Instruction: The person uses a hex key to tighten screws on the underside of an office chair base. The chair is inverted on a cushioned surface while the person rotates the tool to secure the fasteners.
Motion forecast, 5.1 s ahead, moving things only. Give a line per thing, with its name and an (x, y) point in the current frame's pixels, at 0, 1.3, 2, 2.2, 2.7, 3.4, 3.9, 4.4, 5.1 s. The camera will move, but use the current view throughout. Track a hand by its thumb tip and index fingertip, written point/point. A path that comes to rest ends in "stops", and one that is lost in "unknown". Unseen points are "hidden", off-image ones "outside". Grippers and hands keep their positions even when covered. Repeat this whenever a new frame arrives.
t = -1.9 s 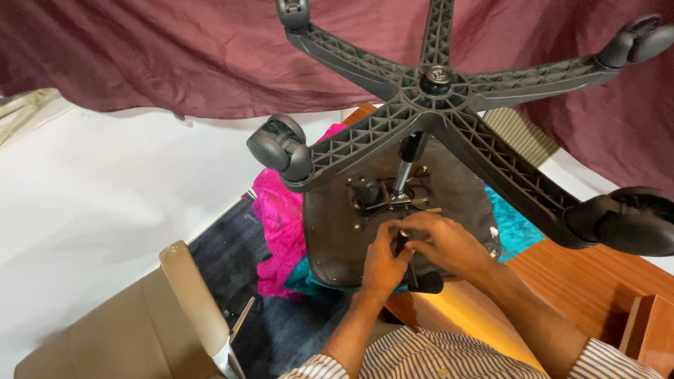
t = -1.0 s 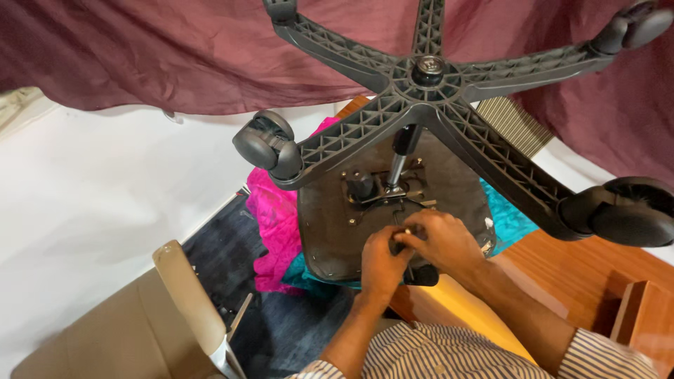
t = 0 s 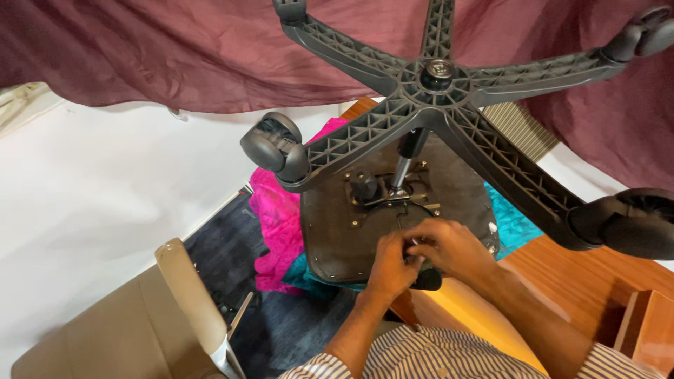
left hand: (421, 255)/(418, 237) (418, 254)/(413, 234) (421, 247)/(412, 226) (420, 259)/(408, 222) (421, 252)/(410, 232) (420, 251)/(405, 221) (416, 255)/(413, 233) (417, 257)/(415, 241) (421, 256)/(412, 241)
right hand: (410, 251)/(405, 236) (410, 252)/(410, 226) (414, 247)/(412, 226) (414, 249)/(410, 237) (413, 247)/(418, 236) (408, 246)/(415, 233) (442, 226)/(428, 213) (430, 263)/(411, 235) (411, 245)/(415, 237)

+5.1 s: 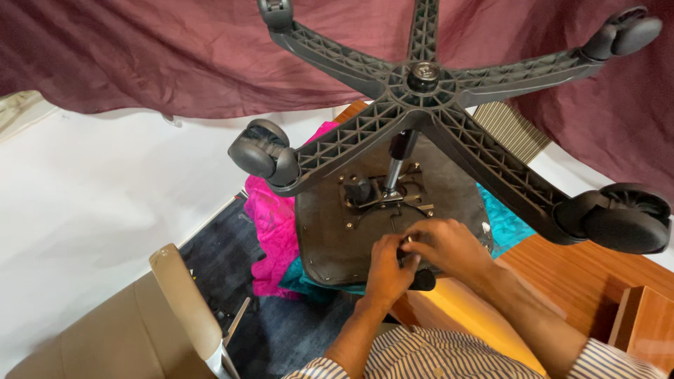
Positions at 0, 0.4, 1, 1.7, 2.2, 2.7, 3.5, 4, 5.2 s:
left hand: (416, 256)/(407, 241) (413, 252)/(405, 239) (414, 252)/(406, 243) (412, 256)/(407, 244) (413, 254)/(408, 236) (408, 248)/(404, 237) (404, 249)/(402, 235) (410, 242)/(401, 234) (410, 246)/(407, 224)
right hand: (405, 246)/(409, 238) (404, 243)/(404, 233) (397, 244)/(403, 235) (403, 250)/(393, 240) (397, 236)/(402, 228) (394, 241)/(398, 228) (389, 243)/(396, 227) (395, 236)/(394, 221) (410, 245)/(401, 228)

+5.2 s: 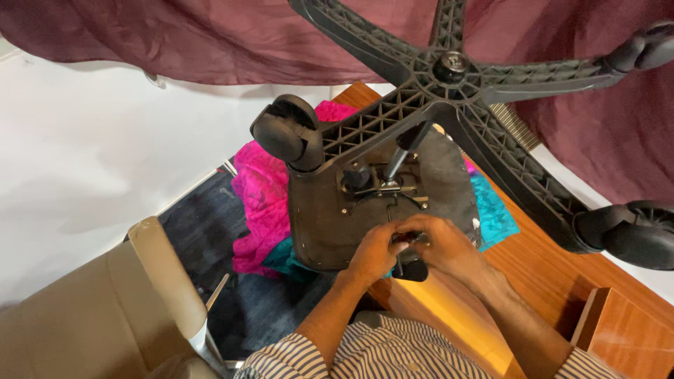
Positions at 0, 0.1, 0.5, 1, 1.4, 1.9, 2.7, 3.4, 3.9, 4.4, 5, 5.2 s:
left hand: (406, 246)/(403, 224) (404, 243)/(400, 226) (409, 248)/(390, 236) (408, 248)/(398, 229) (412, 252)/(400, 236) (415, 247)/(408, 234) (413, 250)/(406, 234) (411, 254)/(401, 242) (412, 253)/(402, 238) (415, 258)/(413, 241) stops
right hand: (409, 246)/(401, 228) (403, 240)/(401, 223) (398, 236)/(407, 231) (401, 236)/(398, 223) (409, 238)/(400, 229) (410, 244)/(395, 231) (403, 241)/(398, 229) (404, 239)/(419, 242) (401, 247)/(402, 234) (410, 256)/(403, 239) (413, 245)/(412, 236) (407, 239)/(413, 235)

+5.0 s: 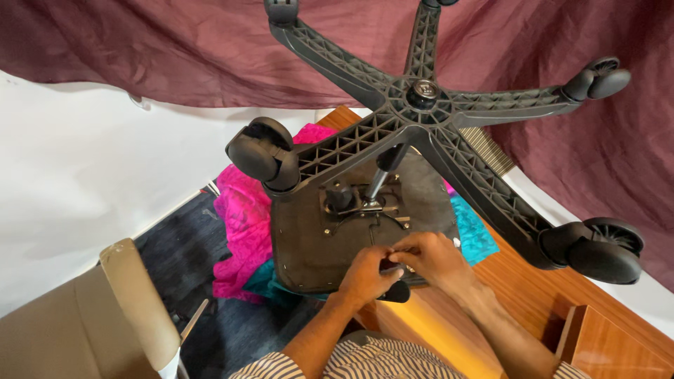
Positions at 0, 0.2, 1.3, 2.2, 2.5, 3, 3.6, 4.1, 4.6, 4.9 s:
dark-handled screwdriver with metal end cap: (388, 263) (386, 261) (383, 250) (388, 260) (392, 259) (389, 259) stops
left hand: (400, 271)/(393, 253) (398, 269)/(392, 256) (395, 256)/(389, 237) (397, 268)/(391, 243) (399, 266)/(398, 246) (400, 265)/(398, 252) (397, 265)/(389, 243) stops
right hand: (394, 256)/(394, 249) (389, 251)/(395, 247) (382, 249)/(387, 234) (389, 253)/(398, 249) (394, 261)/(390, 245) (385, 257)/(383, 243) (396, 249)/(412, 253) (389, 249)/(392, 238) (383, 253)/(379, 239) (388, 255)/(385, 242)

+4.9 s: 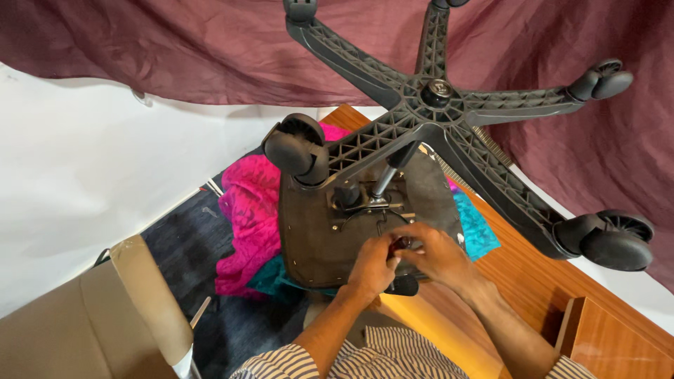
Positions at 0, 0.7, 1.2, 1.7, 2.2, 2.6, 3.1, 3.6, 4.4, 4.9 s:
left hand: (400, 259)/(398, 241) (406, 255)/(398, 243) (407, 262)/(399, 249) (399, 252)/(390, 241) (402, 253)/(396, 238) (404, 252)/(395, 239) (403, 252)/(401, 236) (400, 251)/(400, 229) (398, 256)/(397, 220) (403, 263)/(391, 228)
right hand: (398, 250)/(394, 237) (395, 245)/(394, 239) (394, 244)/(392, 237) (392, 245)/(400, 239) (397, 241)/(395, 232) (400, 244)/(410, 240) (394, 243)/(399, 230) (397, 241)/(391, 227) (395, 248)/(386, 231) (400, 243)/(403, 239)

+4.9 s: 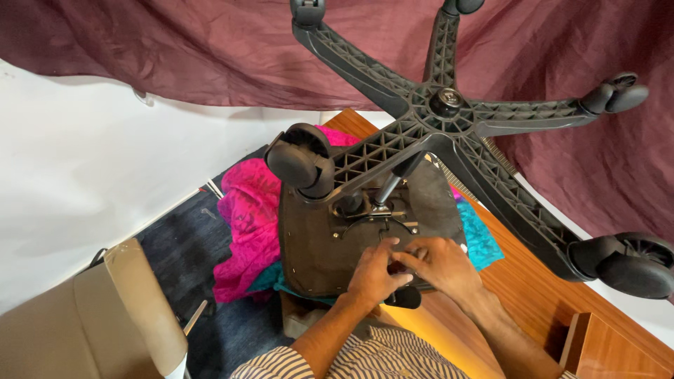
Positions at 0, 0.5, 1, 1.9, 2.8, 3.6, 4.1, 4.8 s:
left hand: (405, 279)/(394, 242) (402, 270)/(397, 240) (407, 274)/(400, 228) (408, 280)/(409, 266) (409, 274)/(401, 258) (408, 271)/(400, 249) (402, 274)/(394, 253) (404, 276)/(398, 259)
right hand: (403, 260)/(406, 255) (397, 262)/(395, 245) (402, 264)/(398, 251) (398, 262)/(418, 263) (401, 264)/(389, 249) (399, 267)/(394, 249) (397, 261)/(399, 247) (407, 271)/(392, 252)

